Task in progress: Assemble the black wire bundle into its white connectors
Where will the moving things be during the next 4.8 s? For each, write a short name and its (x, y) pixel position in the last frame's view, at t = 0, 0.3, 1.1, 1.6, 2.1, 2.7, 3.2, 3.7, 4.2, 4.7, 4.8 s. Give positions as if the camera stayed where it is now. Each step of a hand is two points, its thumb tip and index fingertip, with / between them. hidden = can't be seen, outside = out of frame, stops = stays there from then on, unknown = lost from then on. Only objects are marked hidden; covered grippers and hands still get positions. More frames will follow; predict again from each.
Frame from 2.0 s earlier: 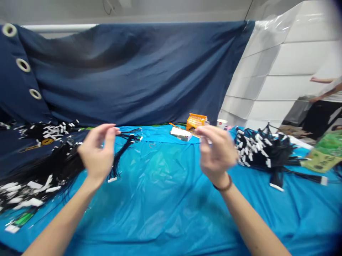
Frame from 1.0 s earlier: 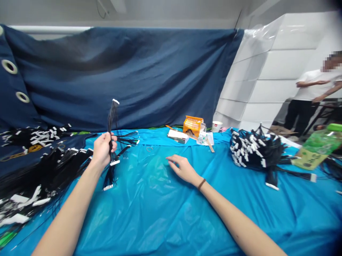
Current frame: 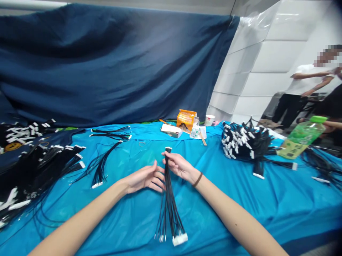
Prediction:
black wire bundle with white connectors: (168, 191) (170, 193) (162, 206) (161, 206) (161, 206) (163, 209) (163, 210) (163, 210) (161, 203) stops
left hand: (159, 163)/(169, 176) (172, 186)/(186, 198) (156, 159)/(158, 162) (154, 160)/(156, 163) (156, 161)/(158, 163) (156, 163)/(158, 165) (156, 164)/(157, 166) (156, 167)/(156, 166) (157, 166)/(156, 164) (159, 165)/(159, 163) (159, 165)/(159, 163)
right hand: (164, 150)/(163, 155) (161, 155)/(162, 159) (153, 175)/(153, 175) (158, 160)/(158, 164) (158, 160)/(158, 164) (159, 163)/(159, 164) (160, 163)/(158, 163) (160, 166)/(158, 164) (159, 164)/(158, 164) (161, 165)/(161, 164) (161, 166)/(161, 164)

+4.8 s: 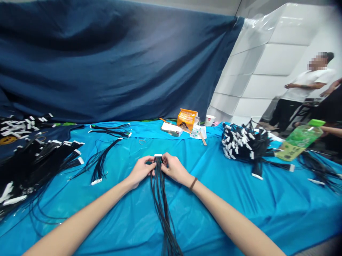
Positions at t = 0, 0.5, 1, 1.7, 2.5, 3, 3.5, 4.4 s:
black wire bundle with white connectors: (161, 199) (160, 199) (160, 200) (160, 198) (148, 165) (152, 162) (147, 159) (149, 158)
left hand: (160, 163)/(160, 161) (160, 162)/(159, 161) (159, 163)/(159, 162) (163, 171)/(165, 175) (141, 151)/(141, 155) (144, 152)/(142, 155) (133, 150)/(134, 153) (133, 151)/(135, 153)
right hand: (161, 164)/(162, 163) (161, 161)/(159, 162) (162, 166)/(162, 164) (163, 159)/(162, 153) (165, 158)/(159, 151) (177, 144)/(169, 136) (164, 169)/(159, 158) (171, 152)/(171, 146)

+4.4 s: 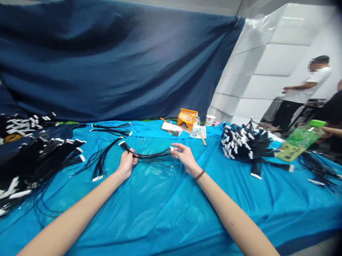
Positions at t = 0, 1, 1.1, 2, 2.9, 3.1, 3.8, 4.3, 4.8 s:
black wire bundle with white connectors: (149, 156) (149, 165) (149, 167) (149, 175) (153, 178) (154, 182) (163, 190) (160, 194) (162, 191)
left hand: (133, 149)/(135, 151) (146, 149)/(146, 151) (147, 149)/(147, 152) (155, 159)/(158, 151) (164, 179)/(172, 174) (166, 185)/(176, 183) (155, 235)/outside (159, 170)/(155, 186) (161, 164)/(158, 174)
right hand: (170, 150)/(171, 145) (185, 137)/(181, 135) (186, 137)/(182, 134) (172, 144)/(169, 148) (169, 146)/(163, 151) (167, 148)/(160, 152) (160, 157)/(163, 159) (159, 160)/(161, 163) (178, 140)/(172, 146)

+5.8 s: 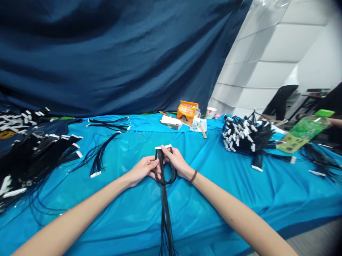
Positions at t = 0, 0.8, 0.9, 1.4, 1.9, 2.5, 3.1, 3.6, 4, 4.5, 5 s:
black wire bundle with white connectors: (164, 188) (168, 188) (166, 188) (155, 191) (152, 190) (155, 190) (148, 180) (148, 178) (151, 179) (156, 181) (159, 180)
left hand: (162, 160)/(162, 166) (165, 176)/(173, 171) (158, 157)/(168, 152) (162, 165)/(156, 142) (155, 152)/(157, 159) (157, 156)/(155, 161) (146, 145)/(147, 148) (145, 148)/(147, 145) (148, 153)/(151, 151) (154, 156)/(155, 156) (153, 155)/(154, 154)
right hand: (162, 146)/(160, 155) (159, 148)/(162, 159) (159, 148)/(160, 159) (153, 156)/(153, 162) (152, 156)/(153, 164) (152, 159)/(160, 171) (161, 171)/(163, 171) (167, 150)/(169, 155) (173, 139)/(172, 144) (166, 145)/(164, 139) (159, 162)/(160, 160)

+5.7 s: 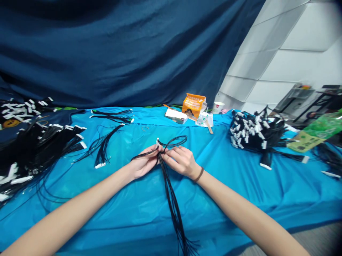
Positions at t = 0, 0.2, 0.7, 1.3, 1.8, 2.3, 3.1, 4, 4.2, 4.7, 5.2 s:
right hand: (164, 158)/(163, 158) (164, 158)/(164, 158) (168, 151)/(162, 142) (166, 148)/(160, 144) (169, 149)/(165, 142) (164, 158)/(162, 157) (164, 159)/(160, 157) (201, 122)/(199, 119) (179, 137)/(178, 138) (168, 149)/(169, 151) (169, 150)/(168, 151)

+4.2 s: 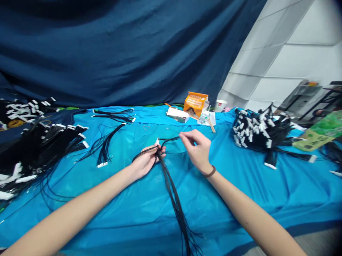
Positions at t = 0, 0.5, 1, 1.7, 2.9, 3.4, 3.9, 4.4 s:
left hand: (158, 148)/(161, 147) (158, 148)/(160, 146) (158, 147)/(160, 147) (160, 147)/(162, 147) (165, 149)/(168, 152) stops
right hand: (181, 136)/(180, 137) (170, 148)/(170, 150) (170, 149)/(170, 150) (171, 149)/(170, 151) (169, 151)/(167, 154) stops

